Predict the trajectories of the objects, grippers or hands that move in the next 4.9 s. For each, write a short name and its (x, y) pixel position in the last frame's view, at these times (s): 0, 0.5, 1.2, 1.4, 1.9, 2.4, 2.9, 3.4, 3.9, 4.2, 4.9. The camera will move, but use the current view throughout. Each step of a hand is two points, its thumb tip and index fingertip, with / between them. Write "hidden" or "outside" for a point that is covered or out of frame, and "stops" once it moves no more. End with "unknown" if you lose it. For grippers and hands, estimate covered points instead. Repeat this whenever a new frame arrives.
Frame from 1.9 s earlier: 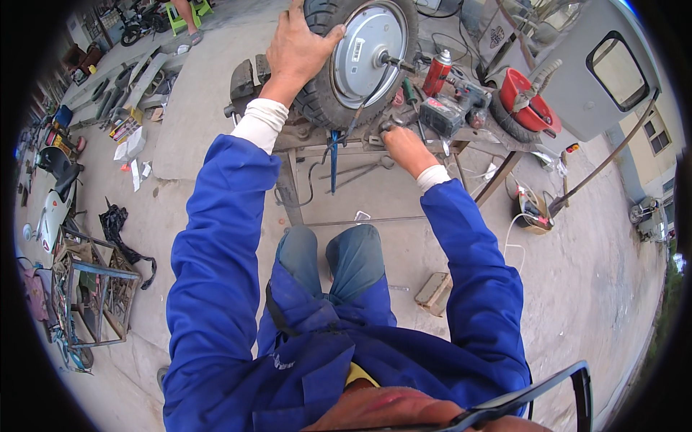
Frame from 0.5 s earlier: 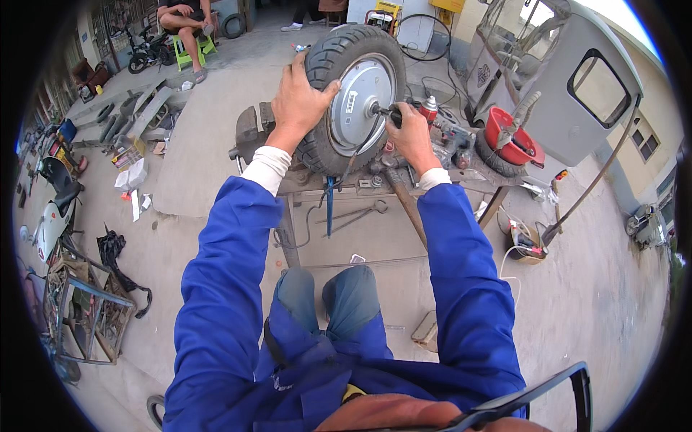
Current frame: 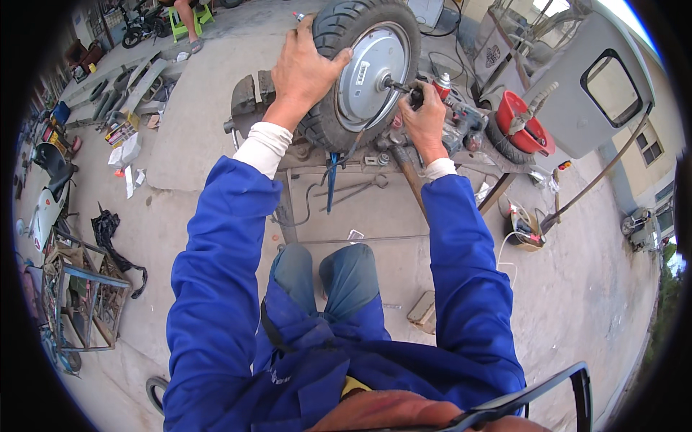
round dark metal collar: (415, 97) (418, 98) (422, 100) (429, 119) (391, 140) (407, 146) (377, 251) (366, 256) (376, 253) hidden hidden
small black ring: hidden hidden hidden hidden hidden hidden hidden (281, 248) (281, 248) (275, 248) (291, 263)
left hand: (348, 54)/(308, 18) (348, 55)/(309, 19) (347, 54)/(307, 19) (350, 53)/(309, 18) (348, 51)/(309, 17) (347, 47)/(308, 16) (257, 214)/(256, 204) (267, 263)/(268, 259) (286, 260)/(290, 256) (284, 261)/(285, 259) (285, 246)/(284, 240)
right hand: (406, 96)/(414, 84) (407, 99)/(414, 86) (411, 102)/(418, 89) (417, 119)/(422, 107) (391, 149)/(387, 135) (398, 148)/(399, 135) (384, 241)/(375, 243) (374, 242)/(362, 250) (386, 236)/(372, 248) (394, 237)/(379, 247) (395, 237)/(381, 247)

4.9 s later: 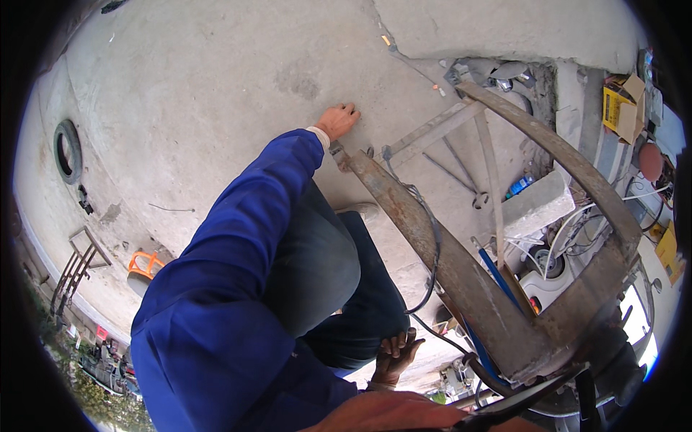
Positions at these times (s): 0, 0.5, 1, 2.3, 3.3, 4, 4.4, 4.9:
round dark metal collar: hidden hidden hidden (408, 327) (360, 353) (352, 399) (384, 414) (366, 404)
orange seal ring: hidden hidden hidden hidden (328, 412) outside outside outside
small black ring: (328, 152) (325, 174) (331, 172) (298, 136) hidden hidden hidden hidden
left hand: (346, 119)/(353, 113) (332, 127)/(332, 123) (313, 183)/(312, 181) (304, 145)/(303, 144) (324, 372)/(342, 352) (351, 423)/(359, 425) (377, 428)/(386, 409) (395, 400)/(400, 389)
right hand: (428, 339)/(412, 330) (429, 340)/(414, 329) (427, 340)/(413, 329) (430, 333)/(415, 322) (370, 357)/(372, 347) (364, 409)/(355, 395) (381, 424)/(379, 410) (393, 411)/(393, 400)

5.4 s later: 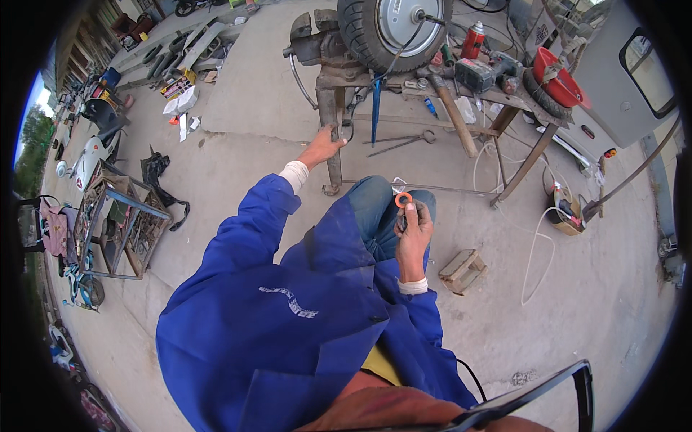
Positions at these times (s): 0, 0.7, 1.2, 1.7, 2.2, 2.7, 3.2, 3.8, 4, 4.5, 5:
round dark metal collar: (402, 220) (421, 240) (409, 241) (374, 251) (378, 245) (350, 208) (326, 182) (325, 165) (323, 171) (325, 183) (358, 136)
orange seal ring: (403, 200) (425, 219) (413, 218) (370, 224) (373, 218) (326, 209) (305, 185) (304, 168) (303, 173) (306, 186) (341, 123)
grey motor cable with connectors: (351, 121) (334, 118) (334, 164) (320, 154) (270, 98) (336, 142) (365, 158) (330, 127) (316, 120) (314, 122) (316, 109)
left hand: (344, 140)/(334, 124) (320, 150)/(321, 144) (322, 175)/(319, 169) (295, 164)/(300, 157) (245, 102)/(255, 95) (312, 156)/(316, 151) (345, 174)/(349, 174) (325, 167)/(331, 162) (281, 160)/(296, 152) (270, 132)/(281, 129) (303, 119)/(306, 117)
right hand: (412, 201)/(405, 199) (432, 223)/(424, 222) (421, 222)/(412, 220) (383, 228)/(373, 222) (386, 220)/(376, 216) (336, 207)/(333, 203) (312, 184)/(312, 180) (310, 168)/(312, 165) (309, 172)/(312, 170) (311, 184)/(312, 181) (346, 124)/(347, 128)

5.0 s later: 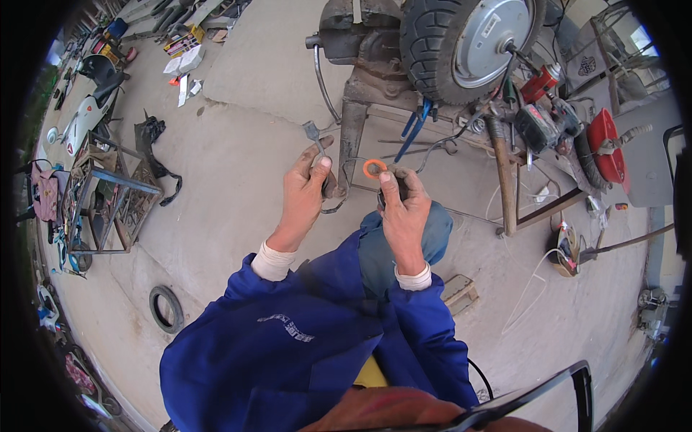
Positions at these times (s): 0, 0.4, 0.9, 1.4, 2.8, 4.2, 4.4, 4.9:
round dark metal collar: (394, 191) (405, 181) (409, 183) (408, 187) hidden (386, 215) (384, 218) (382, 221)
orange seal ring: (374, 168) (385, 160) (397, 158) (391, 163) hidden hidden hidden hidden
grey motor cable with connectors: (351, 173) (428, 153) (432, 150) (435, 155) (414, 185) (404, 188) stops
left hand: (326, 154)/(329, 143) (354, 172)/(357, 153) (358, 179)/(378, 149) (374, 175)/(375, 161) (360, 183)/(352, 173) (373, 209)/(374, 197) (368, 212)/(369, 202) (367, 208)/(366, 203)
right hand: (382, 173)/(381, 173) (393, 164)/(395, 163) (396, 164)/(402, 162) (394, 172)/(402, 163) (362, 194)/(377, 184) (379, 211)/(383, 204) (376, 212)/(379, 205) (374, 214)/(378, 204)

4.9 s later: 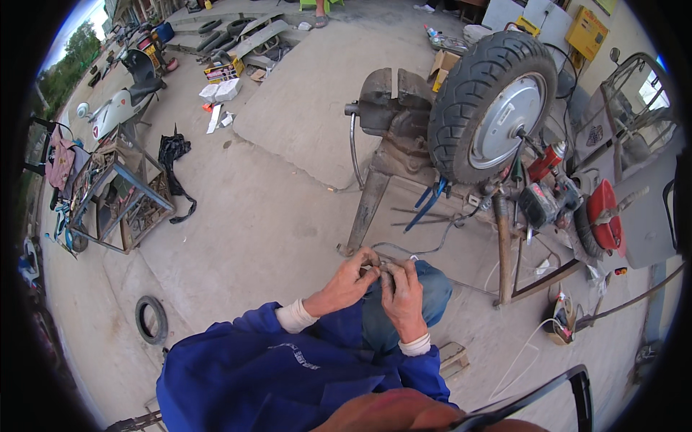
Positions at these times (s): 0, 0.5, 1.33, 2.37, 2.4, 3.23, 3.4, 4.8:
round dark metal collar: (389, 281) (389, 274) (395, 277) (415, 279) (416, 278) (424, 255) (412, 273) (412, 272)
orange seal ring: hidden hidden hidden (398, 283) (398, 283) (409, 258) (407, 239) (399, 270)
grey motor cable with connectors: (409, 252) (409, 251) (409, 245) (413, 253) (413, 252) (441, 226) (430, 225) (432, 242)
left hand: (377, 268)/(376, 263) (378, 260)/(373, 255) (381, 261)/(374, 258) (391, 282)/(393, 273) (391, 283)/(393, 273) (383, 258)/(387, 245) (385, 245)/(386, 240) (394, 265)/(395, 259)
right hand: (382, 274)/(387, 266) (384, 267)/(389, 259) (389, 265)/(396, 261) (404, 270)/(402, 263) (406, 269)/(403, 263) (434, 234)/(427, 229) (416, 248)/(406, 239) (407, 262)/(406, 253)

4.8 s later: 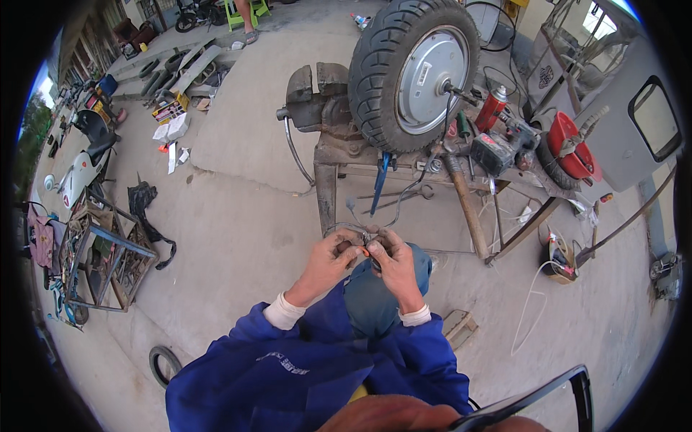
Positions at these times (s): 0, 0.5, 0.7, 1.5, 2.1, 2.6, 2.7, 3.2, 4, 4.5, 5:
round dark metal collar: (378, 251) (396, 246) (402, 243) (385, 242) (392, 233) (386, 230) (385, 229) (387, 230) (379, 237) (362, 237) (359, 251)
orange seal ring: (364, 252) (374, 257) (379, 258) hidden hidden hidden hidden hidden hidden hidden hidden
grey motor cable with connectors: (389, 216) (398, 211) (403, 208) (390, 207) (350, 228) (350, 233) (352, 232) (365, 234) (398, 216) (391, 221) (366, 225)
left hand: (358, 248)/(358, 242) (367, 256)/(371, 250) (370, 255)/(374, 252) (358, 255)/(363, 246) (348, 263)/(351, 247) (366, 272)/(363, 270) (363, 272)/(363, 268) (349, 267)/(359, 253) (365, 240)/(365, 229) (354, 242)/(353, 236) (351, 256)/(352, 250)
right hand: (370, 242)/(368, 234) (379, 239)/(379, 237) (386, 234)/(388, 231) (373, 226)/(375, 220) (384, 236)/(390, 216) (375, 240)/(389, 215) (373, 238)/(386, 215) (381, 234)/(383, 215) (368, 245)/(382, 219) (357, 254)/(364, 222) (353, 261)/(356, 239)

